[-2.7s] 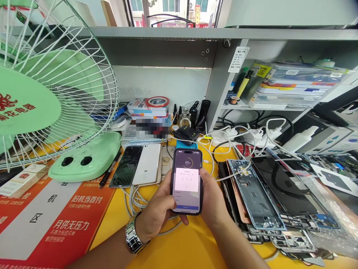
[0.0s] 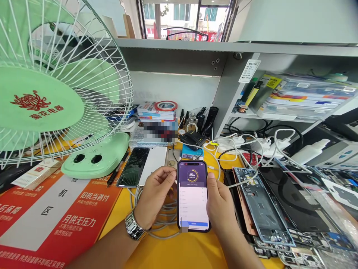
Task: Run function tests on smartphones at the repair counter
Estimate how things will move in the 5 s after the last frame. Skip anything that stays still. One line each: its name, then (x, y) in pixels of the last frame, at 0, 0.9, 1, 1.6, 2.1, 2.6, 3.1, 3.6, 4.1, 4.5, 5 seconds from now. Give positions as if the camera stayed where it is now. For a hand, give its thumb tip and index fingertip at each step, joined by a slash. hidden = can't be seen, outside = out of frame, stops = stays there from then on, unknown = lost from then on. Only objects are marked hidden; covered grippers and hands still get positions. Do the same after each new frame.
black smartphone with lit screen: (193, 195) (193, 195) (193, 195) (196, 188) (192, 184) (192, 184) (191, 182) (183, 175) (186, 178) stops
left hand: (177, 171)/(178, 177) (179, 172)/(179, 177) (179, 172)/(179, 177) (192, 200)/(191, 171) (195, 204)/(184, 165) (189, 200)/(185, 165) (177, 178)/(184, 163) (167, 171)/(177, 156) (169, 172)/(186, 165) (169, 174)/(184, 165) (187, 201)/(186, 166)
right hand: (207, 172)/(197, 186) (208, 171)/(198, 185) (208, 171)/(197, 184) (212, 168)/(199, 172) (207, 169)/(189, 171) (208, 169)/(191, 166) (207, 169)/(189, 169) (189, 202)/(183, 166) (195, 186)/(189, 166) (195, 186)/(188, 166) (194, 193)/(188, 167)

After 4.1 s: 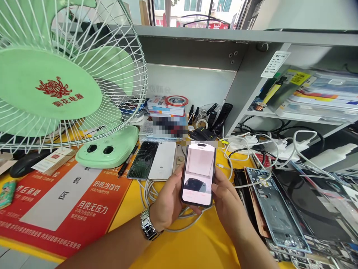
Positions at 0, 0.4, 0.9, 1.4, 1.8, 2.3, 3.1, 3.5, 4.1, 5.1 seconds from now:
left hand: (182, 168)/(198, 162) (182, 169)/(196, 162) (201, 198)/(198, 162) (202, 199)/(199, 163) (201, 201)/(198, 163) (198, 202)/(198, 162) (198, 202)/(196, 162) (191, 200)/(197, 163) (190, 175)/(196, 162) (179, 168)/(195, 165)
right hand: (209, 183)/(201, 163) (209, 184)/(201, 163) (207, 190)/(201, 164) (208, 192)/(202, 166) (209, 202)/(200, 162) (209, 203)/(201, 162) (209, 201)/(200, 162) (210, 203)/(200, 164) (208, 202)/(200, 163) (193, 195)/(204, 161)

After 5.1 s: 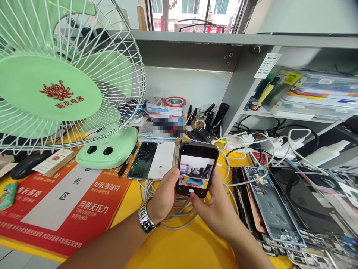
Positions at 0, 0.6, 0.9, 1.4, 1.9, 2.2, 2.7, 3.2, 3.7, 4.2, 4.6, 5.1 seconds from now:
left hand: (177, 166)/(193, 163) (176, 167)/(192, 164) (177, 168)/(193, 163) (180, 163)/(199, 165) (181, 163)/(200, 165) (181, 164)/(198, 169) (182, 163)/(199, 168) (183, 166)/(198, 168) (184, 167)/(198, 165) (187, 169)/(198, 163) stops
right hand: (191, 192)/(202, 159) (192, 192)/(200, 161) (192, 192)/(200, 161) (204, 204)/(196, 157) (199, 200)/(195, 160) (200, 196)/(194, 162) (195, 196)/(194, 161) (208, 174)/(197, 167) (206, 174)/(197, 168) (197, 179)/(198, 171) (199, 177)/(198, 172) (201, 178)/(198, 172)

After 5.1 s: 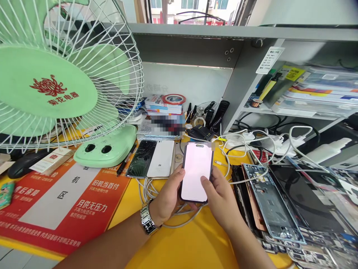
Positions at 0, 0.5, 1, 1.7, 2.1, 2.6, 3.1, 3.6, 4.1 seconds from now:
black smartphone with lit screen: (197, 173) (197, 173) (197, 173) (200, 176) (203, 179) (200, 177) stops
left hand: (186, 168)/(197, 161) (186, 168)/(198, 163) (186, 168)/(198, 160) (188, 170)/(201, 165) (190, 175)/(202, 168) (186, 170)/(202, 168) (185, 168)/(201, 166) stops
right hand: (201, 176)/(198, 170) (200, 178)/(198, 170) (200, 177)/(198, 171) (207, 173)/(203, 173) (213, 170)/(206, 175) (217, 170)/(205, 168) (213, 172)/(202, 170) stops

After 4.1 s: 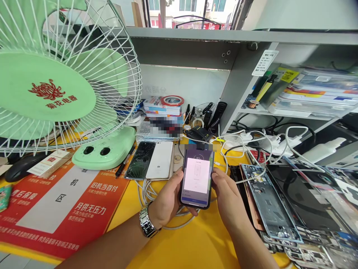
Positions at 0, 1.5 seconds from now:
black smartphone with lit screen: (197, 177) (187, 171)
white charging cable: (240, 181) (233, 222)
left hand: (183, 170)/(199, 166) (175, 162)/(198, 160)
right hand: (210, 172)/(200, 170) (201, 268)/(192, 262)

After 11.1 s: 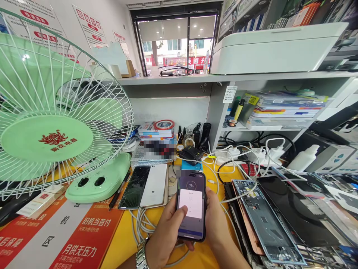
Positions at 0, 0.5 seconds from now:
left hand: (188, 205)/(186, 192) (185, 212)/(189, 192)

